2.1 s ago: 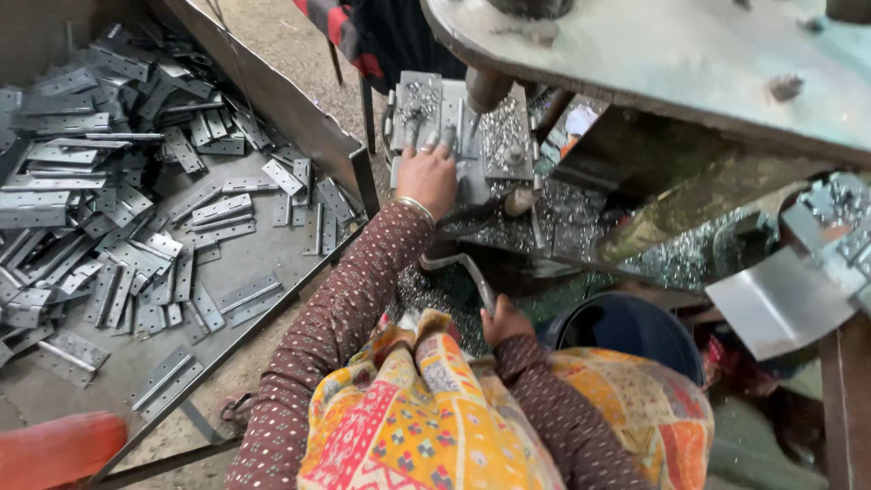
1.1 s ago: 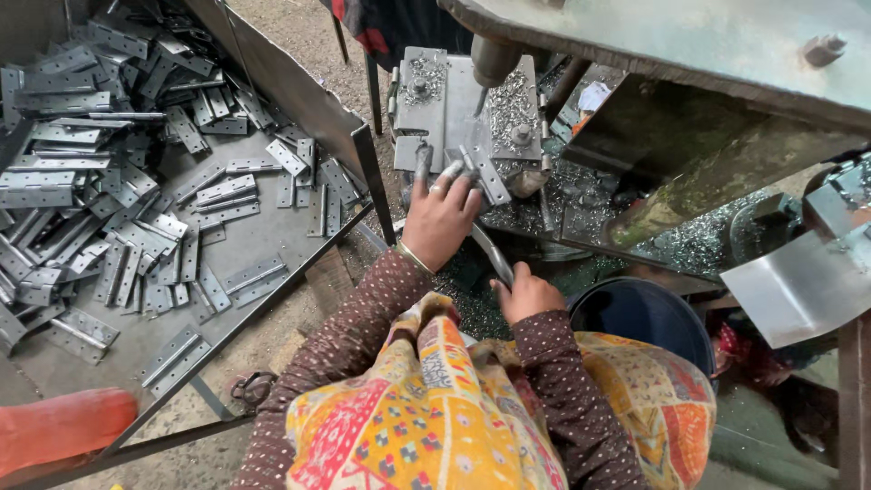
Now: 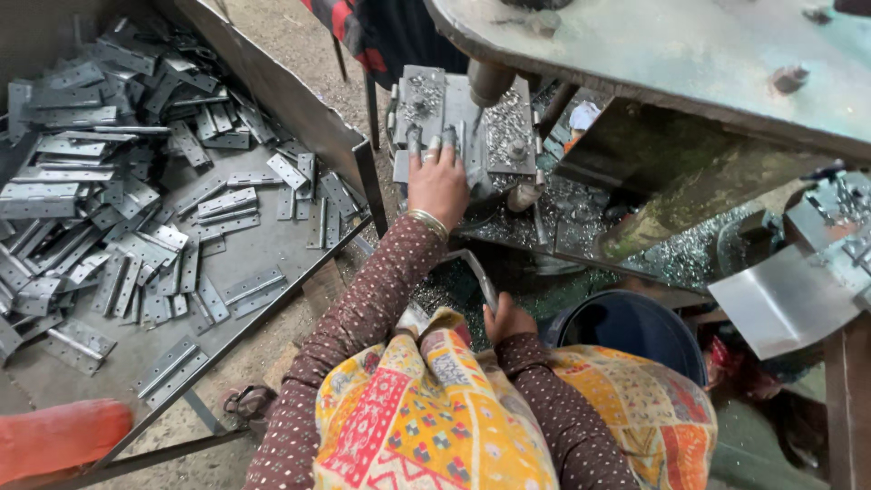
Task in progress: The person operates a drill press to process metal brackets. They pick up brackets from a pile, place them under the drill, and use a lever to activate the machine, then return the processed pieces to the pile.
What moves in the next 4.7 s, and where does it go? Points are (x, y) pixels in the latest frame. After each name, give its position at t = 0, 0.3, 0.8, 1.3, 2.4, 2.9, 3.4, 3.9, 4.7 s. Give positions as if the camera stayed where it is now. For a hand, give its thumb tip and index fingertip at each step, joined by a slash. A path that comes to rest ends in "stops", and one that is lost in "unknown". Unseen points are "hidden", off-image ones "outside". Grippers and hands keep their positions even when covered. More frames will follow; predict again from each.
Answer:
bent metal lever handle: (476, 268) (483, 253) (480, 254) (481, 255) (483, 256) (493, 270) (527, 251) (478, 247) (482, 266)
perforated steel hinge: (461, 144) (466, 134) (463, 119) (463, 100) (473, 109) stops
perforated steel hinge: (255, 290) (255, 290) (255, 290) (255, 290) (260, 272) (275, 293) (407, 145) (470, 167) (469, 147)
left hand: (458, 175)/(453, 160) (460, 167)/(458, 154) (460, 157)/(455, 150) (455, 153)/(452, 148) (265, 271)/(259, 264) (268, 281)/(251, 271) (383, 149)/(368, 139) (456, 208)/(456, 180) (476, 186)/(455, 183)
right hand: (482, 304)/(498, 299) (493, 302)/(513, 301) (489, 299)/(511, 298) (486, 297)/(509, 296) (496, 301)/(523, 303) (502, 313)/(528, 311) (532, 294)/(556, 296) (485, 288)/(513, 281) (490, 304)/(512, 303)

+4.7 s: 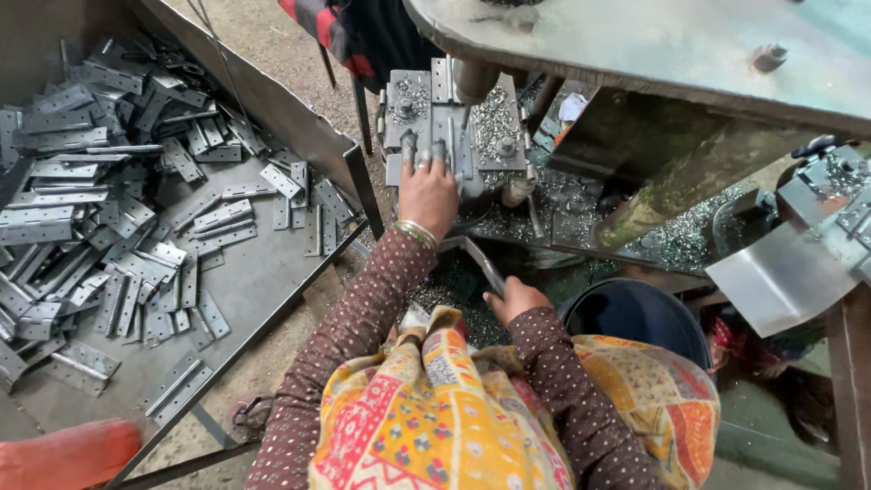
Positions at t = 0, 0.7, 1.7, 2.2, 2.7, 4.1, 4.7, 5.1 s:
perforated steel hinge: (450, 142) (452, 137) (449, 103) (465, 201) (434, 156) (448, 134) (452, 122) (446, 103)
left hand: (463, 179)/(443, 178) (451, 169)/(445, 159) (447, 140)/(446, 140) (462, 227)/(460, 216) (449, 185)/(449, 169) (457, 170)/(444, 168) (451, 160)/(446, 161) (455, 150)/(446, 149)

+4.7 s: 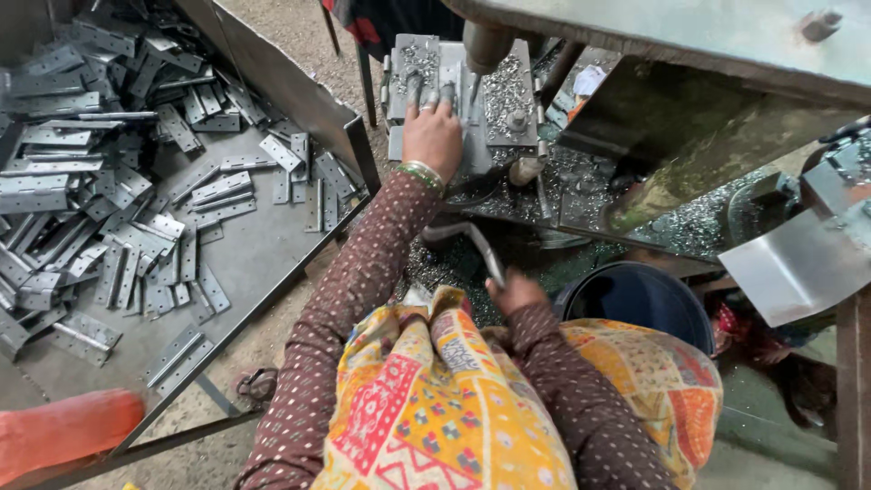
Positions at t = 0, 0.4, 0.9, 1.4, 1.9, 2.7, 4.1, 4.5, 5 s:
bent metal lever handle: (478, 241) (479, 232) (486, 222) (485, 235) (491, 232) (498, 227) (490, 232) stops
perforated steel hinge: (460, 93) (455, 71) stops
bunch of steel hinges: hidden hidden (120, 257) (128, 267) (242, 248) (250, 247) (251, 230) stops
perforated steel hinge: hidden hidden hidden hidden hidden hidden (212, 272) (259, 260) (254, 258)
left hand: (456, 134)/(450, 134) (460, 123)/(451, 121) (345, 198)/(336, 174) (153, 271)/(109, 264) (274, 257)/(254, 234) (246, 265)/(236, 246) (229, 281)/(205, 274) (272, 283)/(257, 263) (247, 275)/(237, 255)
right hand: (488, 283)/(507, 284) (490, 279)/(513, 280) (499, 267)/(524, 269) (501, 281)/(528, 285) (505, 277)/(532, 281) (512, 272)/(542, 275) (506, 277)/(536, 281) stops

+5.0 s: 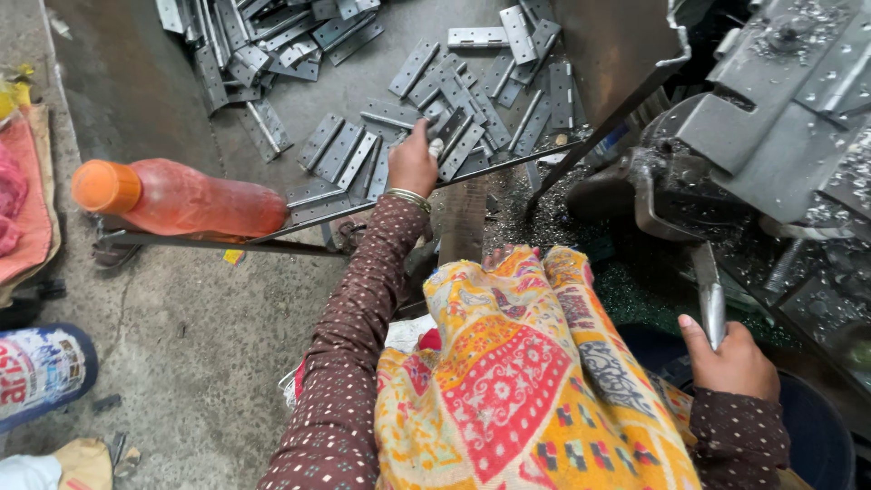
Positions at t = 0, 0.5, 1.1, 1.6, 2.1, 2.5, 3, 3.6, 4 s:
bent metal lever handle: (704, 264) (708, 263) (695, 266) (663, 267) (664, 260) (666, 258) (660, 260) (681, 262) (695, 279)
perforated steel hinge: (838, 73) (838, 73) (838, 73) (838, 73) (838, 73) outside hidden hidden hidden
perforated steel hinge: (442, 133) (727, 107) (779, 123) (785, 118) (791, 110) (815, 89) (818, 67) (814, 93) (781, 232)
left hand: (427, 147)/(429, 122) (693, 146)/(716, 92) (746, 176)/(765, 142) (752, 169)/(771, 136) (764, 164)/(777, 127) (776, 152)/(768, 141) (760, 128)/(757, 122) (766, 156)/(759, 148) (763, 239)/(774, 227)
right hand: (686, 319)/(715, 340) (687, 312)/(714, 332) (677, 308)/(706, 326) (649, 305)/(669, 317) (653, 305)/(671, 318) (642, 302)/(663, 311) (639, 301)/(658, 306) (663, 310)/(689, 322) (679, 309)/(705, 324)

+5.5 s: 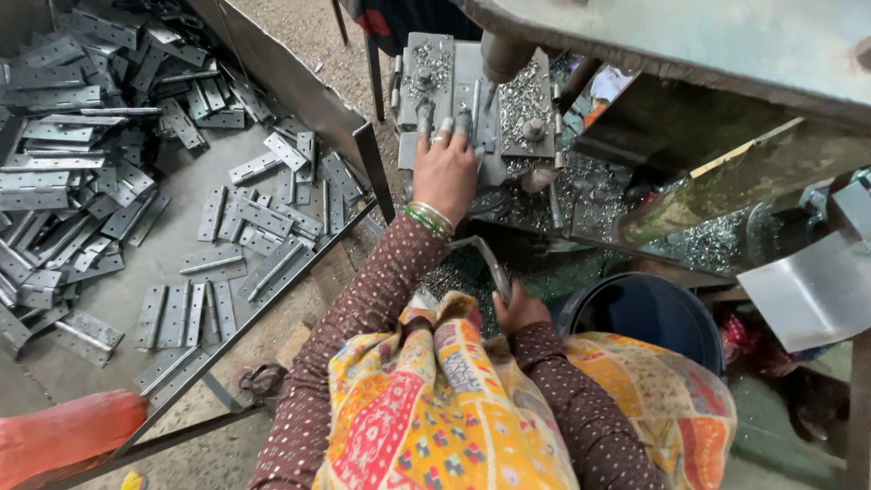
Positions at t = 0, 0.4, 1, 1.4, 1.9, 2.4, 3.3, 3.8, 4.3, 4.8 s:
perforated steel hinge: (475, 114) (473, 95) (476, 74) (476, 83) (476, 83) (476, 83) (476, 83) (482, 51) hidden hidden
perforated steel hinge: hidden hidden hidden hidden (280, 257) (460, 150) (475, 135) (483, 111) (472, 95) (472, 102)
left hand: (483, 151)/(467, 150) (477, 142)/(465, 137) (479, 142)/(475, 140) (300, 248)/(290, 225) (264, 269)/(260, 254) (484, 191)/(456, 156) (473, 165)/(467, 140) (481, 147)/(476, 127) (469, 126)/(467, 122) (471, 150)/(465, 144)
right hand: (494, 289)/(512, 281) (498, 290)/(520, 288) (507, 292)/(529, 285) (506, 298)/(529, 299) (505, 298)/(526, 297) (503, 291)/(529, 287) (496, 294)/(516, 288) (503, 288)/(524, 284) (500, 286)/(524, 283) (494, 294)/(514, 285)

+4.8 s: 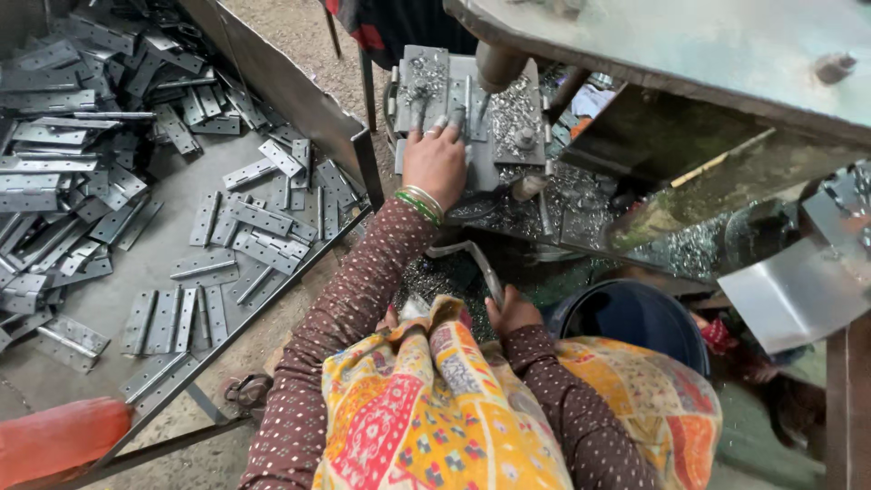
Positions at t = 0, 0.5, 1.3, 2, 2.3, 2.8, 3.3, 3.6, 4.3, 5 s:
perforated steel hinge: (467, 108) (474, 83) (487, 164) (470, 140) (471, 146) (470, 129) (470, 106) (475, 81) (478, 93) (478, 93)
perforated steel hinge: hidden hidden hidden hidden hidden hidden hidden hidden (280, 230) (314, 173)
left hand: (466, 153)/(460, 147) (463, 124)/(462, 129) (484, 190)/(480, 182) (468, 178)/(465, 152) (466, 175)/(464, 152) (467, 154)/(464, 138) (468, 149)/(463, 135) (471, 134)/(468, 132) (264, 230)/(276, 214) (294, 183)/(281, 164)
right hand: (487, 295)/(507, 287) (491, 286)/(509, 285) (498, 291)/(523, 291) (497, 293)/(519, 294) (492, 296)/(512, 296) (491, 297)/(516, 297) (500, 292)/(521, 289) (493, 290)/(512, 288) (501, 298)/(526, 299) (502, 295)/(527, 296)

